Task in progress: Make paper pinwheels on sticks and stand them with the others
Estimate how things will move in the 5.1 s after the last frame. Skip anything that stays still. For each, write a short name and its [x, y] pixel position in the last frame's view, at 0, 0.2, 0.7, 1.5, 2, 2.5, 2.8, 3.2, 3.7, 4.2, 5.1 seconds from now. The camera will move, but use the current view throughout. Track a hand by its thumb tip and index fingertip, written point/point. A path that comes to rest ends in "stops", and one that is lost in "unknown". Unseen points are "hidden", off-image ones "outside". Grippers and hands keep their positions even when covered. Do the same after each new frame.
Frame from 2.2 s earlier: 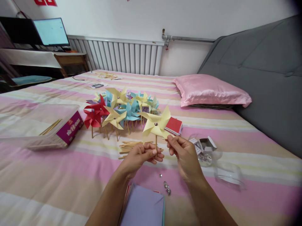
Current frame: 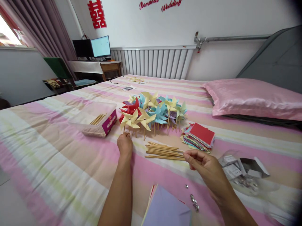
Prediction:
bundle of wooden sticks: [164, 151] [164, 151] [164, 151] [176, 152] [176, 156] [176, 156] [173, 152] [169, 152] [165, 153] [166, 157] [169, 146]
stack of colored paper squares with purple top: [166, 209] [166, 209] [166, 209] [166, 209] [166, 209] [169, 221] outside [206, 165] [197, 158] [195, 157] [198, 158]
purple paper square with diagonal cuts: [168, 208] [168, 208] [168, 208] [168, 208] [168, 208] [170, 220] outside [204, 164] [196, 157] [194, 158] [193, 157]
left hand: [129, 134]/[131, 134] [129, 136]/[128, 136] [157, 139]/[158, 140] [167, 149]/[168, 151] [169, 149]/[170, 149] [171, 150]/[170, 145] [171, 161]/[168, 141] [168, 153]/[168, 151] [166, 156]/[161, 152] [168, 155]/[160, 144] [176, 166]/[179, 167]
right hand: [184, 155]/[183, 155] [186, 153]/[185, 154] [192, 155]/[189, 153] [202, 148]/[200, 145] [199, 150]/[197, 147] [169, 216]/[167, 187] outside/[166, 206] [209, 158]/[200, 147] [203, 155]/[203, 150] [195, 172]/[190, 155] [196, 173]/[192, 159]

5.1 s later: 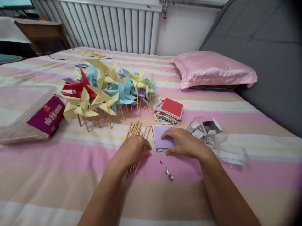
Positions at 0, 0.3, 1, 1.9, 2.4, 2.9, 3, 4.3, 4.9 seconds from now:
purple paper square with diagonal cuts: [164, 136] [164, 136] [165, 137] [172, 113] [154, 134] [150, 132] [150, 132] [151, 132] [141, 123]
left hand: [147, 152]/[151, 150] [146, 152]/[149, 150] [146, 151]/[149, 151] [154, 138]/[158, 143] [135, 117]/[156, 126] [148, 127]/[151, 125] [148, 128]/[151, 126] [146, 125]/[148, 123] [133, 120]/[134, 117]
right hand: [168, 151]/[163, 139] [167, 149]/[163, 140] [170, 135]/[166, 140] [184, 112]/[182, 110] [167, 130]/[167, 132] [166, 129]/[164, 132] [166, 131]/[164, 132] [174, 131]/[163, 131] [163, 130]/[160, 124]

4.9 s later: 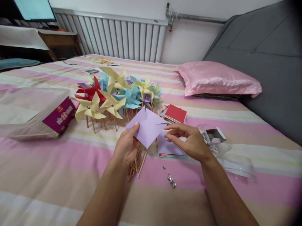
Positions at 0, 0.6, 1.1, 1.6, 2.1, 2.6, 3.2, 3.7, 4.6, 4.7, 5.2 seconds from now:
purple paper square with diagonal cuts: [147, 127] [156, 134] [160, 127] [159, 139] [159, 145] [158, 146] [159, 145] [160, 146] [161, 147] [161, 147] [156, 138]
left hand: [139, 124]/[141, 120] [153, 128]/[156, 126] [143, 119]/[150, 119] [155, 130]/[155, 126] [156, 134]/[157, 131] [158, 135]/[157, 134] [161, 137]/[160, 136] [166, 145]/[162, 137] [167, 146]/[164, 137] [167, 146]/[164, 138] [159, 136]/[155, 129]
right hand: [168, 135]/[165, 129] [173, 126]/[170, 122] [176, 126]/[174, 124] [173, 137]/[168, 137] [173, 149]/[168, 151] [166, 147]/[166, 150] [165, 145]/[169, 150] [166, 146]/[171, 150] [167, 147]/[171, 152] [167, 147]/[171, 152] [163, 140]/[166, 118]

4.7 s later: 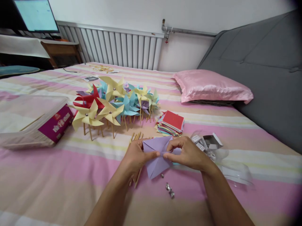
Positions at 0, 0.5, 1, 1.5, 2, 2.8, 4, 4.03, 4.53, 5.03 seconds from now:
purple paper square with diagonal cuts: [159, 155] [154, 146] [156, 146] [159, 145] [158, 146] [145, 136] [150, 136] stops
left hand: [164, 154]/[162, 145] [157, 144]/[152, 136] [160, 144]/[156, 134] [161, 145]/[160, 138] [160, 144]/[160, 137] [145, 136]/[143, 133] [153, 138]/[151, 135] [153, 138]/[151, 135] [155, 139]/[153, 136] [153, 140]/[151, 136]
right hand: [165, 155]/[169, 160] [161, 148]/[163, 125] [162, 142]/[162, 130] [165, 140]/[165, 129] [163, 142]/[163, 130] [162, 152]/[157, 147] [157, 141]/[158, 144] [158, 141]/[158, 144] [158, 140]/[159, 145] [164, 137]/[167, 139]

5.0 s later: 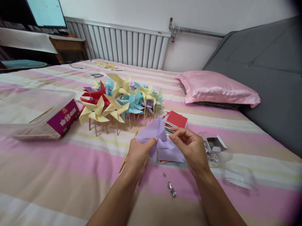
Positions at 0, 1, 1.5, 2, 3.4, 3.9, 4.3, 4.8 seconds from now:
purple paper square with diagonal cuts: [155, 135] [161, 143] [161, 143] [165, 147] [164, 148] [163, 147] [149, 134] [153, 131]
right hand: [169, 135]/[172, 138] [167, 142]/[167, 137] [170, 140]/[166, 135] [170, 147]/[173, 150] [170, 145]/[175, 148] [168, 145]/[171, 144] [166, 153]/[161, 147] [158, 145]/[159, 149]

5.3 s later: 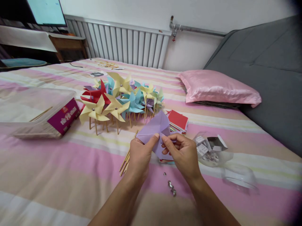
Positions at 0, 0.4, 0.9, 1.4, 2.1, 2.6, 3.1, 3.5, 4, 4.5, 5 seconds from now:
purple paper square with diagonal cuts: [157, 131] [160, 132] [159, 132] [160, 132] [160, 134] [165, 143] [167, 154] [168, 155] [149, 137] [153, 138] [153, 134]
left hand: [159, 135]/[158, 135] [163, 136]/[163, 138] [163, 136]/[163, 137] [163, 136]/[163, 136] [161, 134]/[160, 130] [154, 132]/[158, 140] [168, 149]/[168, 149] [168, 152]/[169, 149] [150, 134]/[148, 132] [153, 135]/[151, 134] [156, 135]/[154, 135]
right hand: [162, 138]/[163, 143] [164, 137]/[166, 143] [164, 137]/[166, 144] [164, 137]/[166, 144] [165, 137]/[166, 140] [171, 139]/[172, 140] [169, 149]/[173, 150] [168, 150]/[171, 152] [177, 135]/[179, 130] [158, 152]/[154, 149] [159, 141]/[159, 145]

